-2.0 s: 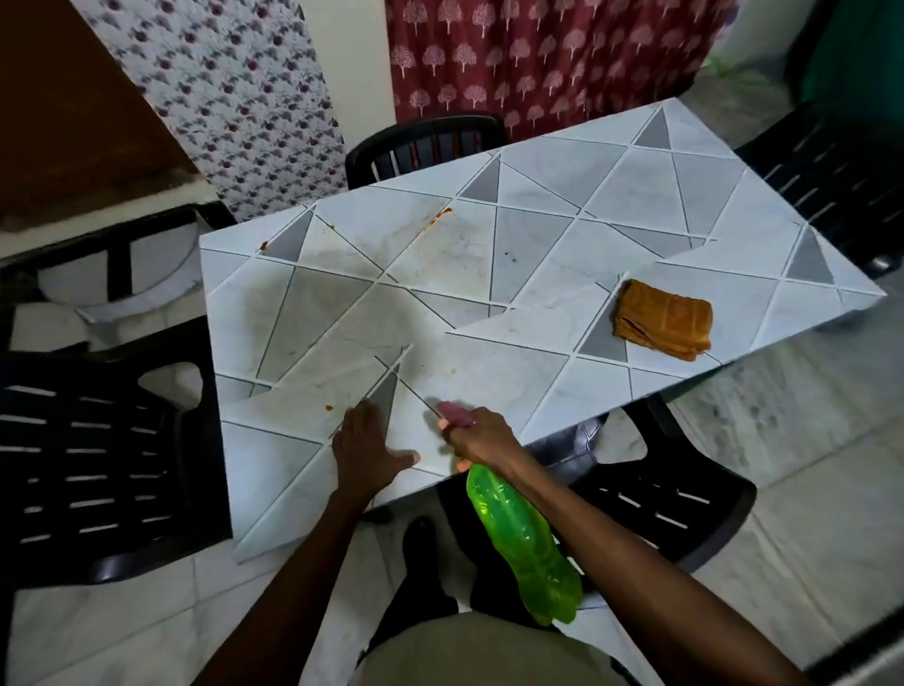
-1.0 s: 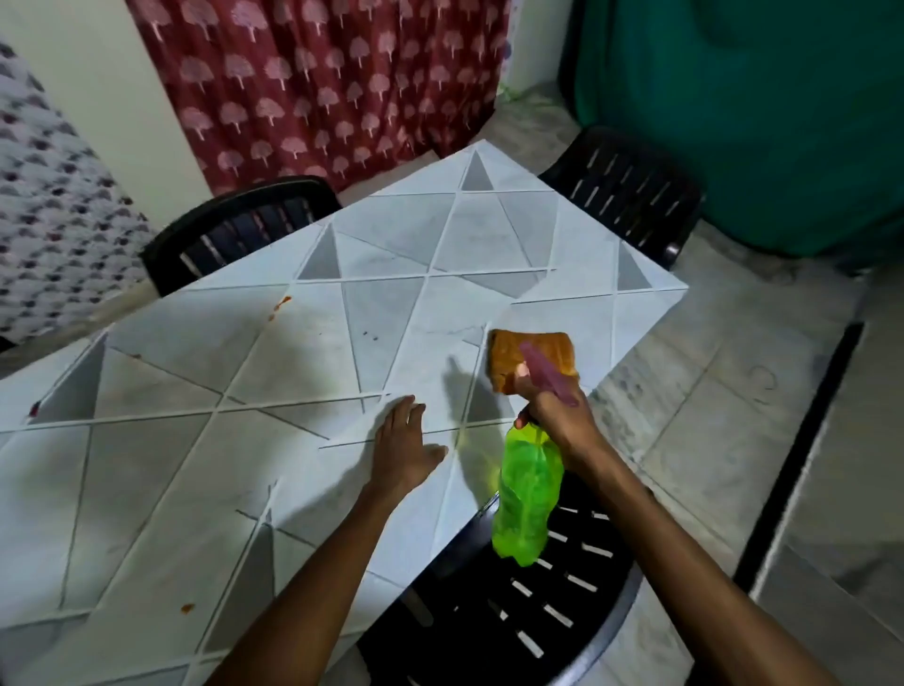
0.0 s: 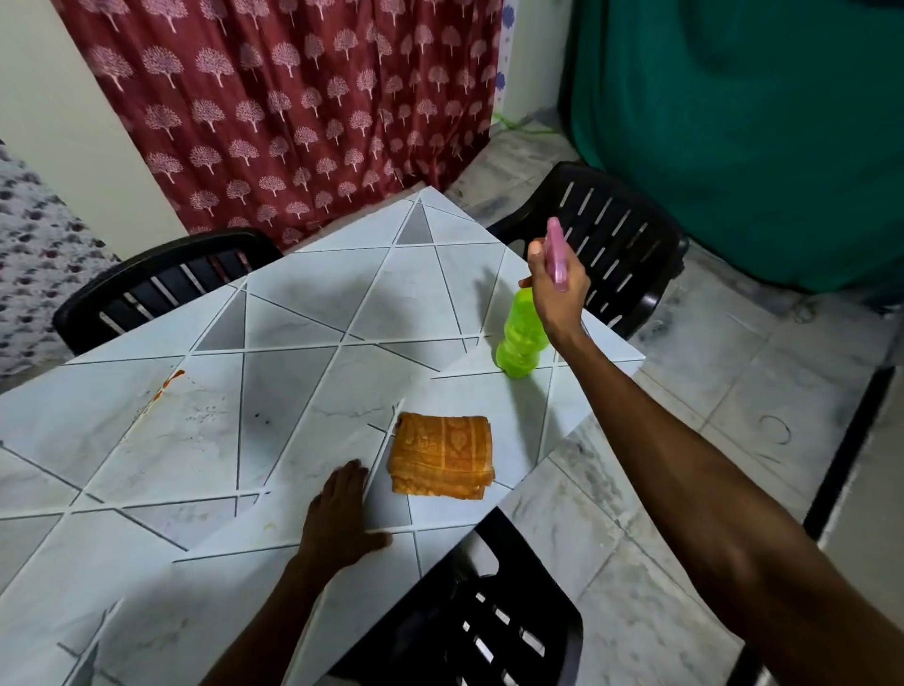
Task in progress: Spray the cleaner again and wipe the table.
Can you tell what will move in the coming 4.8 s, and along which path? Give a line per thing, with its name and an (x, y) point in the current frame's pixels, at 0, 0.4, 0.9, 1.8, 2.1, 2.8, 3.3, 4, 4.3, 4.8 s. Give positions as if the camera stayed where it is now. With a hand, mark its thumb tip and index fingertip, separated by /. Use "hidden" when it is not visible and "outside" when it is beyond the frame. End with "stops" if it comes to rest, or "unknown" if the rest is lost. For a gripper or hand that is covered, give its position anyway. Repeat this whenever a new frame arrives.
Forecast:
folded orange cloth: (442, 454) (442, 454) (436, 454) (194, 464) (174, 376) (184, 317) (223, 320) (169, 408) (255, 400) (328, 352)
left hand: (393, 539)/(360, 466) (395, 536)/(360, 464) (380, 519)/(352, 476) (154, 446)/(161, 440) (127, 339)/(115, 323) (111, 395)/(91, 359) (91, 388)/(90, 359) (109, 393)/(91, 362) (115, 393)/(92, 362) (135, 398)/(104, 368)
right hand: (536, 244)/(541, 236) (506, 297)/(560, 279) (448, 446)/(471, 433) (208, 446)/(230, 437) (191, 382)/(227, 376) (143, 320)/(174, 285) (191, 322)/(225, 290) (137, 423)/(149, 378) (229, 404)/(255, 363) (303, 349)/(339, 324)

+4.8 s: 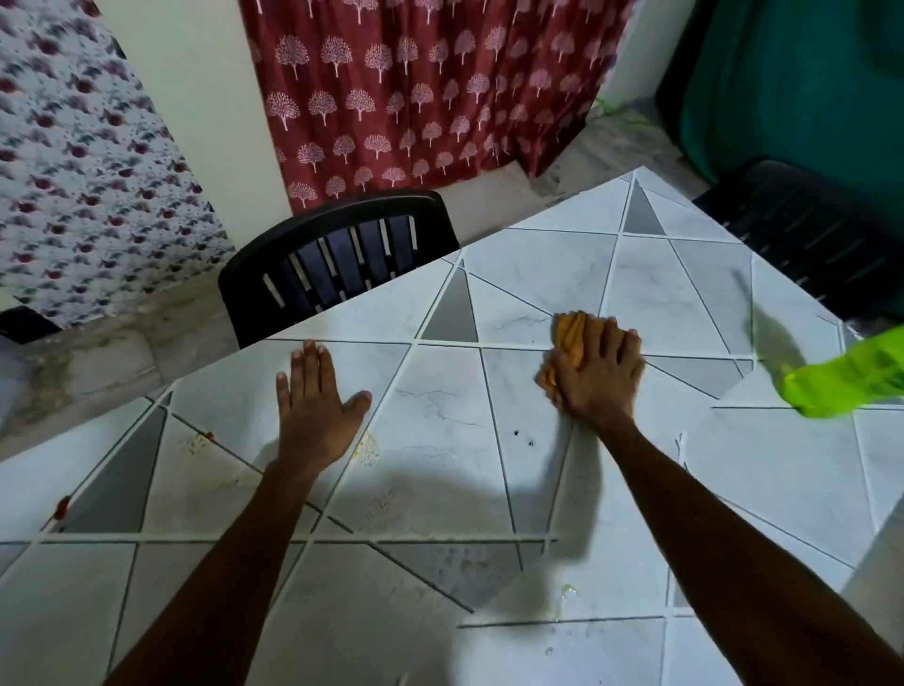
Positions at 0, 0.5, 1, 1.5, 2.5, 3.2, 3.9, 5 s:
folded orange cloth: (582, 359) (590, 423) (635, 487) (687, 556) (774, 548) (797, 596) (786, 575) (710, 587)
left hand: (363, 393)/(317, 349) (378, 403)/(341, 368) (435, 472)/(414, 427) (474, 560)/(444, 509) (508, 581)/(465, 531) (511, 584)/(464, 532) (494, 581)/(461, 527) (470, 656)/(446, 588)
right hand: (557, 353)/(591, 326) (566, 429)/(583, 381) (610, 496)/(623, 440) (659, 565)/(665, 500) (750, 546)/(778, 501) (771, 599)/(796, 551) (765, 581)/(778, 527) (677, 588)/(684, 525)

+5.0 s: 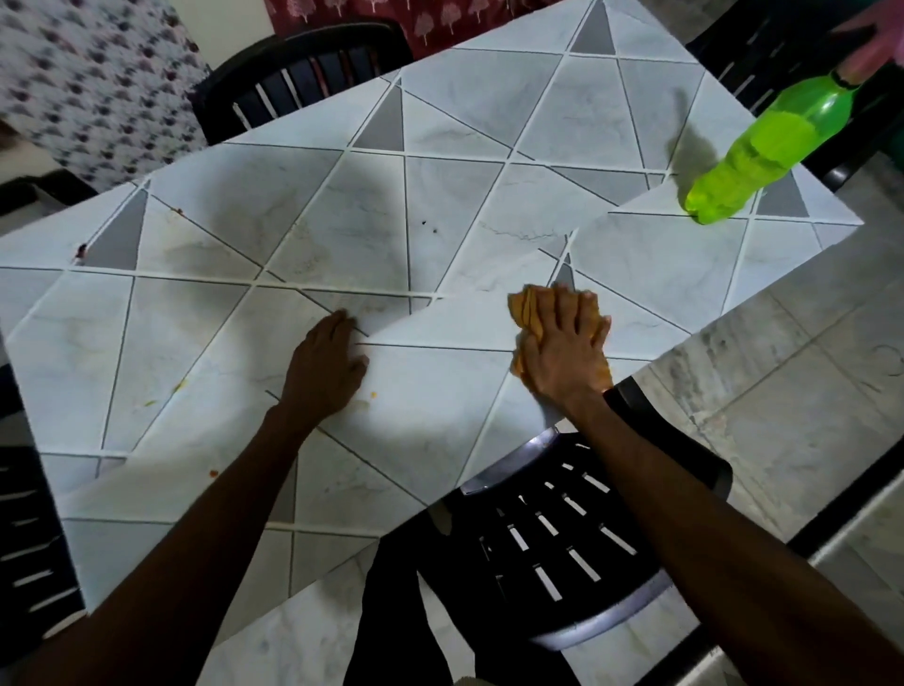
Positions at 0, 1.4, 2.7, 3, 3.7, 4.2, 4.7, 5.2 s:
folded orange cloth: (557, 335) (391, 388) (347, 241) (315, 304) (320, 218) (297, 201) (295, 203) (267, 204)
left hand: (362, 362)/(348, 319) (277, 341)/(273, 304) (225, 307)/(214, 278) (210, 298)/(199, 270) (195, 290)/(181, 260) (193, 285)/(177, 256) (182, 263)/(174, 242) (182, 272)/(173, 247)
right hand: (529, 334)/(547, 292) (374, 408)/(378, 355) (310, 238)/(349, 203) (315, 336)/(290, 284) (288, 214)/(323, 177) (267, 203)/(287, 160) (274, 208)/(280, 165) (253, 223)/(245, 178)

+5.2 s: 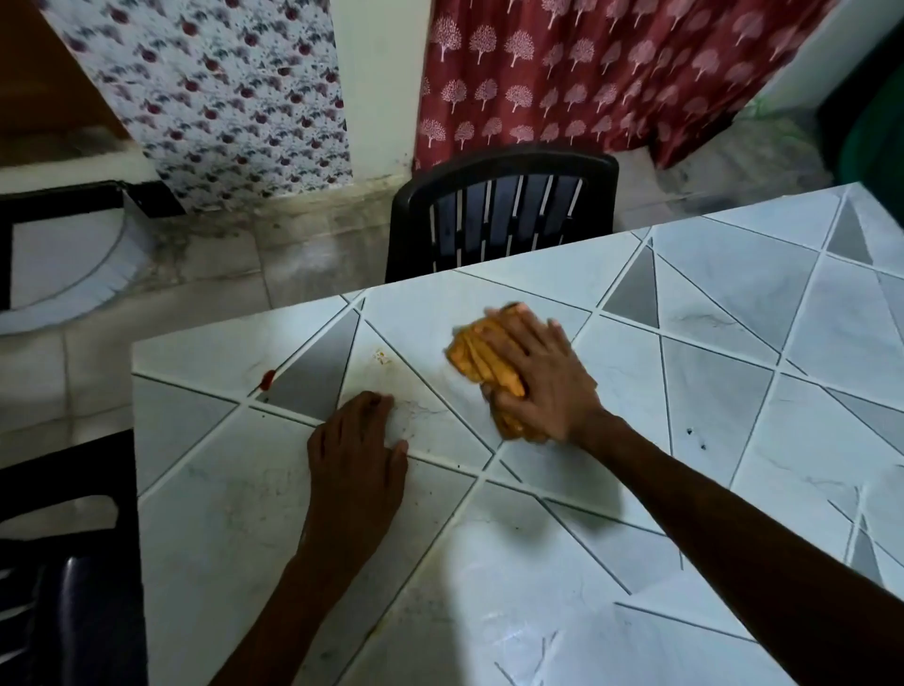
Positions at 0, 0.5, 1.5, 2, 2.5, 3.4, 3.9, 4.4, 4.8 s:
folded orange cloth: (508, 368) (464, 436) (537, 628) outside outside (752, 614) outside outside outside
left hand: (397, 443)/(384, 400) (358, 497)/(313, 440) (388, 645)/(335, 538) (413, 672)/(362, 575) outside/(389, 633) outside/(393, 625) outside/(393, 621) stops
right hand: (487, 387)/(484, 326) (444, 465)/(424, 402) (513, 673)/(490, 591) outside/(517, 665) outside (721, 623)/(737, 549) outside outside outside

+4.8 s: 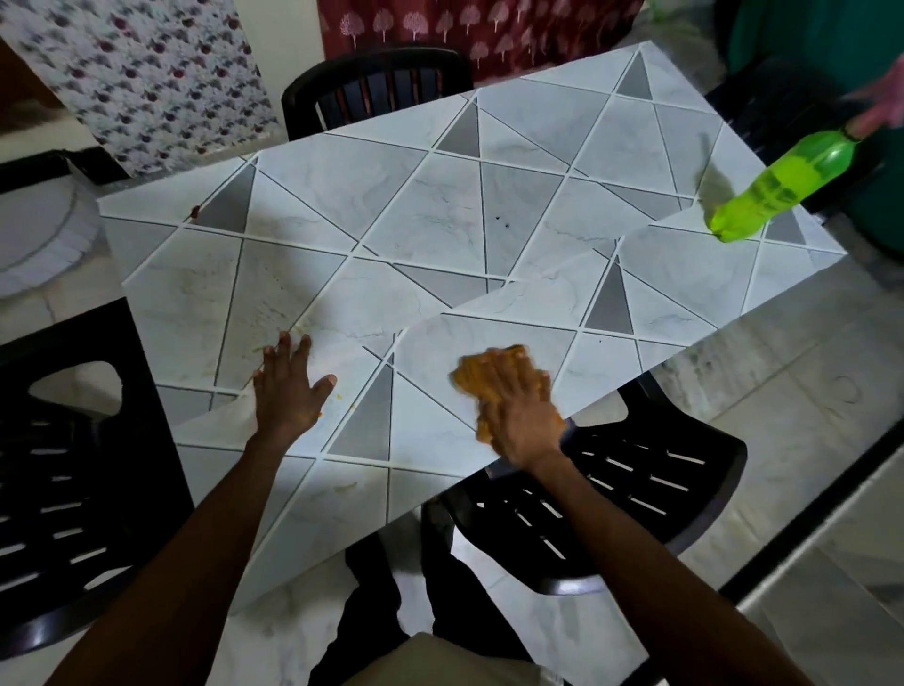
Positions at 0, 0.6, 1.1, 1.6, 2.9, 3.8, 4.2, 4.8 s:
folded orange cloth: (499, 389) (444, 448) (360, 456) (304, 399) (263, 241) (313, 277) (229, 182) (202, 211)
left hand: (329, 380)/(303, 341) (328, 383)/(305, 346) (264, 409)/(263, 383) (227, 400)/(223, 370) (219, 372)/(191, 304) (224, 358)/(174, 268) (222, 356)/(167, 263) (222, 352)/(158, 265)
right hand: (489, 402)/(490, 363) (436, 482)/(415, 436) (341, 487)/(327, 436) (280, 421)/(288, 370) (239, 258)/(251, 215) (303, 299)/(293, 256) (199, 186)/(210, 151) (181, 225)/(178, 188)

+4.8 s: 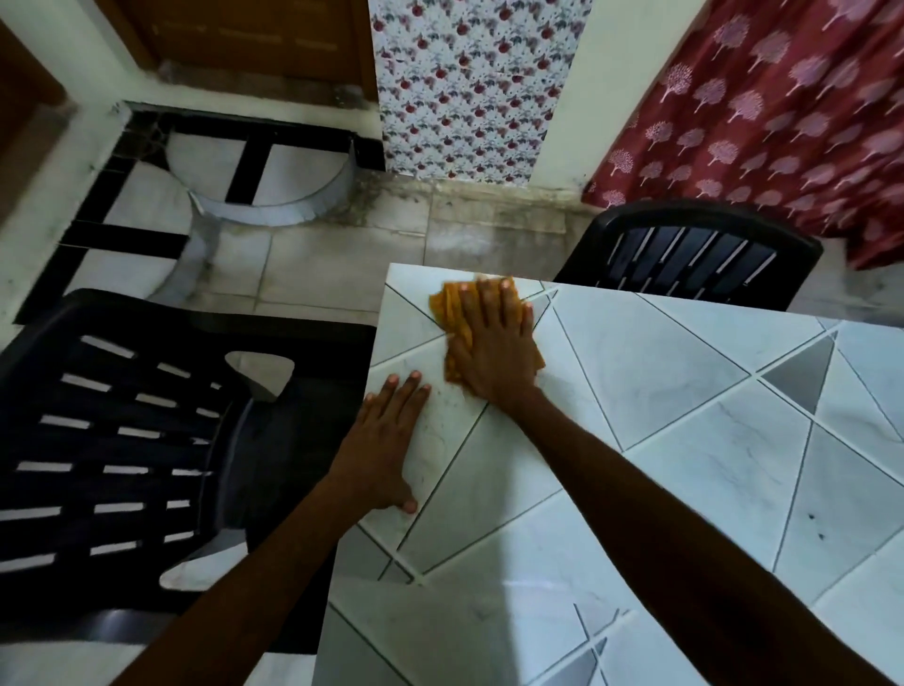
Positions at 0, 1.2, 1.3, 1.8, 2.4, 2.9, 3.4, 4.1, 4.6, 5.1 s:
folded orange cloth: (482, 328) (444, 330) (446, 382) (389, 368) (401, 458) (439, 393) (508, 479) (442, 576) (471, 670) outside
left hand: (423, 503)/(419, 378) (427, 497)/(378, 388) (427, 500)/(367, 400) (366, 488)/(357, 456) (331, 532)/(350, 514) (319, 535)/(349, 529) (319, 563)/(339, 556) (318, 613)/(340, 592) (303, 659)/(325, 643) outside/(326, 649)
right hand: (456, 335)/(472, 291) (420, 347)/(429, 300) (435, 407)/(427, 351) (364, 389)/(369, 338) (377, 480)/(385, 421) (405, 408)/(426, 354) (470, 477)/(500, 427) (405, 580)/(443, 518) (432, 669)/(469, 602) outside

